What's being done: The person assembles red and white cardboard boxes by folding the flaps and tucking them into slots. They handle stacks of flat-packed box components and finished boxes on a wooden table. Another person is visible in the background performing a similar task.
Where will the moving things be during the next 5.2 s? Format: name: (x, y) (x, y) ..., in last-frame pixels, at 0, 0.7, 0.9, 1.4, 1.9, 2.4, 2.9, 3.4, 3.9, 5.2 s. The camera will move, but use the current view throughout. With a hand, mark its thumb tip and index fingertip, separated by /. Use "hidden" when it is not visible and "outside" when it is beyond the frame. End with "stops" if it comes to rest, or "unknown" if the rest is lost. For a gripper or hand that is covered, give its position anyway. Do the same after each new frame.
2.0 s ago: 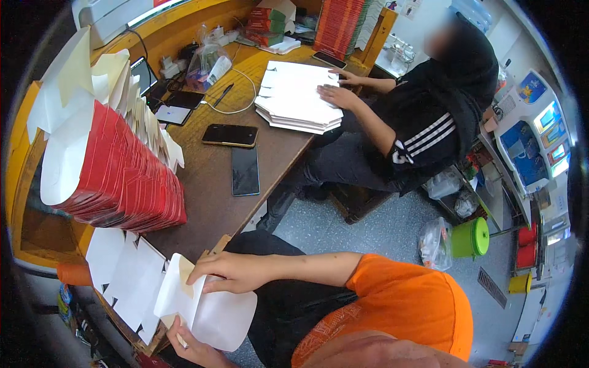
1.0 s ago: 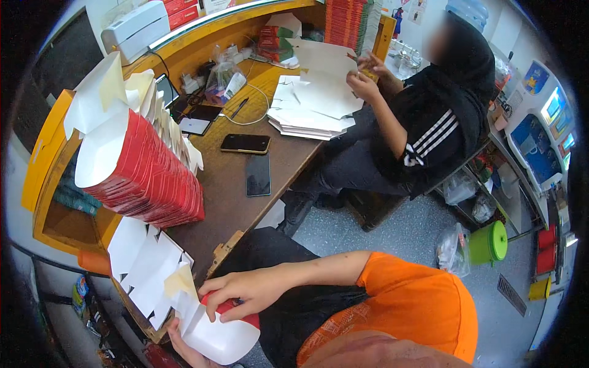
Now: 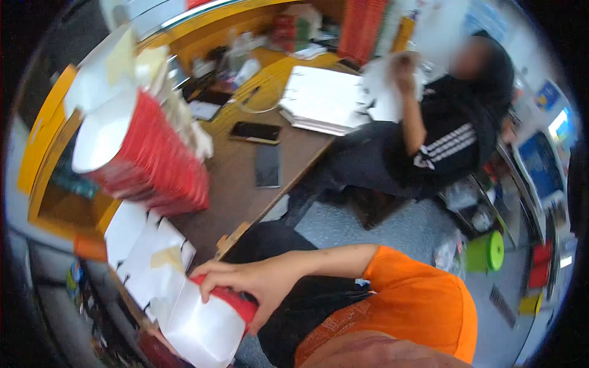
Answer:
red and white cardboard box: (204, 317) (77, 114) (84, 115) (86, 108) (98, 100) (103, 100) (102, 103) (101, 103) (104, 103) (104, 113)
left hand: (157, 316)/(163, 303) (76, 261)/(77, 238) (79, 186)/(61, 173) (101, 131)/(95, 135) (108, 127)/(100, 132) (114, 124)/(101, 131) (116, 126)/(102, 131) (119, 114)/(111, 79) (112, 131)/(114, 81) outside/(161, 328)
right hand: (258, 332)/(207, 304) (117, 135)/(73, 103) (114, 141)/(83, 103) (110, 139)/(82, 85) (145, 75)/(135, 65) (143, 126)/(136, 118) (139, 133)/(136, 129) (143, 128)/(136, 121) (161, 106)/(136, 106) (227, 241)/(223, 234)

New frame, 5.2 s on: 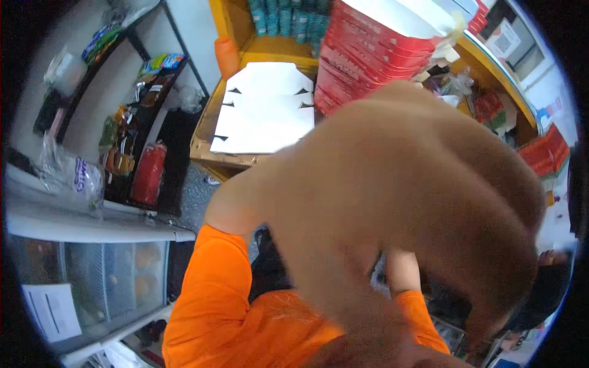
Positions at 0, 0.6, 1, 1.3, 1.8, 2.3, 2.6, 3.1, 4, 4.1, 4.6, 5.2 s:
red and white cardboard box: (267, 109) (267, 105) (270, 83) (235, 102) (260, 210) (264, 208) (232, 187) (236, 195) (243, 199) (241, 199) (238, 194) (241, 191)
left hand: (493, 220)/(482, 187) (261, 157)/(266, 132) (244, 91)/(246, 89) (219, 168)/(215, 159) (241, 199)/(253, 202) (237, 201)/(241, 193) (211, 198)/(214, 193) (205, 189)/(208, 182) (240, 190)/(242, 188) (238, 191)/(239, 188) (233, 176)/(232, 177) (243, 189)/(231, 188)
right hand: (344, 173)/(345, 167) (317, 174)/(321, 168) (289, 171)/(291, 167) (278, 203)/(288, 153) (275, 217)/(270, 209) (273, 186)/(270, 180) (235, 173)/(232, 171) (242, 153)/(239, 186) (250, 198)/(253, 194) (247, 199)/(252, 195) (238, 185)/(241, 195) (246, 186)/(247, 184)

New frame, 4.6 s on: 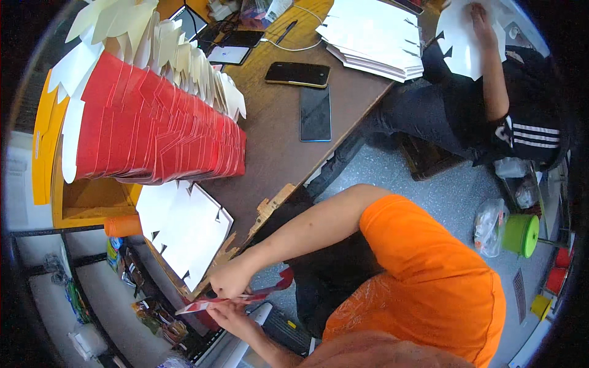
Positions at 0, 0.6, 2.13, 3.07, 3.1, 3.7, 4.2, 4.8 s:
red and white cardboard box: (236, 298) (235, 295) (223, 294) (212, 304) (212, 304) (206, 302) (233, 301) (245, 294)
left hand: (217, 300)/(219, 295) (234, 294)/(228, 301) (207, 311)/(204, 298) (217, 298)/(218, 293) (217, 299)/(215, 293) (202, 306)/(195, 298) (204, 309)/(201, 294) (217, 308)/(214, 294)
right hand: (226, 300)/(237, 298) (230, 297)/(232, 288) (214, 302)/(199, 293) (219, 296)/(214, 287) (219, 298)/(212, 289) (213, 305)/(207, 300) (217, 309)/(209, 307) (218, 309)/(218, 296)

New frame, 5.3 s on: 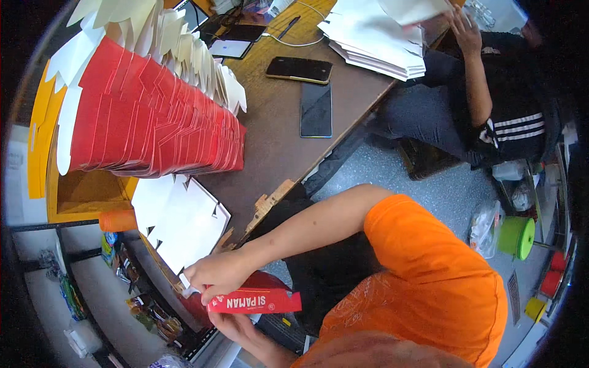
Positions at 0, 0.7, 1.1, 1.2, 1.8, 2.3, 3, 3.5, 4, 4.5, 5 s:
red and white cardboard box: (244, 294) (250, 291) (237, 287) (227, 284) (201, 278) (200, 288) (201, 287) (193, 291) (190, 295) (186, 309) (226, 300)
left hand: (209, 305)/(209, 289) (215, 298)/(214, 286) (212, 306)/(204, 285) (256, 314)/(217, 284) (213, 308)/(207, 295) (213, 305)/(199, 308) (207, 304)/(198, 305) (203, 310)/(196, 312) (204, 310)/(194, 313) (227, 292)/(184, 316) (265, 311)/(229, 299)
right hand: (209, 306)/(210, 292) (213, 306)/(211, 290) (203, 295)/(197, 282) (188, 272)/(187, 261) (207, 310)/(197, 299) (223, 305)/(216, 298) (221, 302)/(212, 289) (223, 309)/(216, 297) (220, 308)/(220, 299) (192, 303)/(187, 303) (185, 288)/(212, 295)

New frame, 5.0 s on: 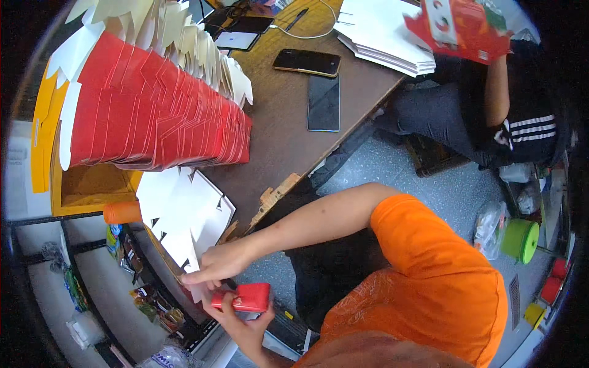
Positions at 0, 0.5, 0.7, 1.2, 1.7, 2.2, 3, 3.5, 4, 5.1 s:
red and white cardboard box: (228, 294) (234, 305) (230, 303) (224, 301) (219, 301) (219, 298) (224, 292) (226, 293) (224, 297) (201, 304)
left hand: (268, 305)/(232, 294) (269, 319)/(227, 310) (264, 312)/(224, 311) (255, 309)/(219, 310) (249, 307)/(220, 309) (247, 305)/(218, 308) (257, 300)/(225, 295) (261, 301)/(219, 300) (255, 301)/(219, 308) (229, 299)/(200, 315)
right hand: (188, 282)/(215, 289) (219, 295)/(215, 291) (221, 300)/(218, 297) (219, 302)/(217, 298) (214, 302)/(208, 297) (214, 302)/(211, 294) (203, 303)/(208, 295) (212, 307)/(210, 294) stops

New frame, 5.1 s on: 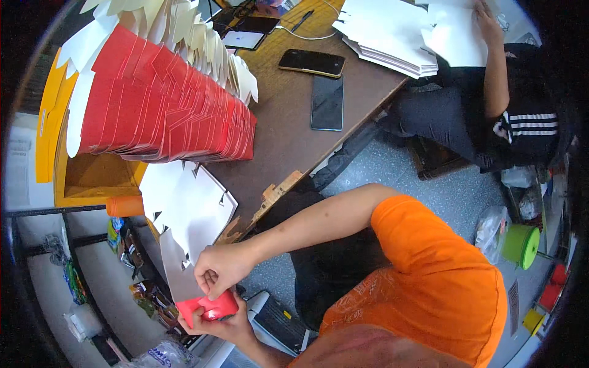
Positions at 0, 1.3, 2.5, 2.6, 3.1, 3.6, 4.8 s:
red and white cardboard box: (201, 296) (195, 271) (211, 288) (211, 287) (272, 287) (277, 292) (280, 288)
left hand: (228, 293)/(198, 308) (199, 301)/(195, 293) (210, 300)/(223, 313) (214, 300)/(227, 310) (270, 300)/(278, 295) (270, 300)/(279, 296) (266, 296)/(272, 287)
right hand: (214, 300)/(211, 292) (185, 239)/(180, 240) (216, 293)/(206, 292) (214, 293)/(206, 291) (271, 295)/(264, 285) (270, 299)/(265, 293) (270, 292)/(267, 291)

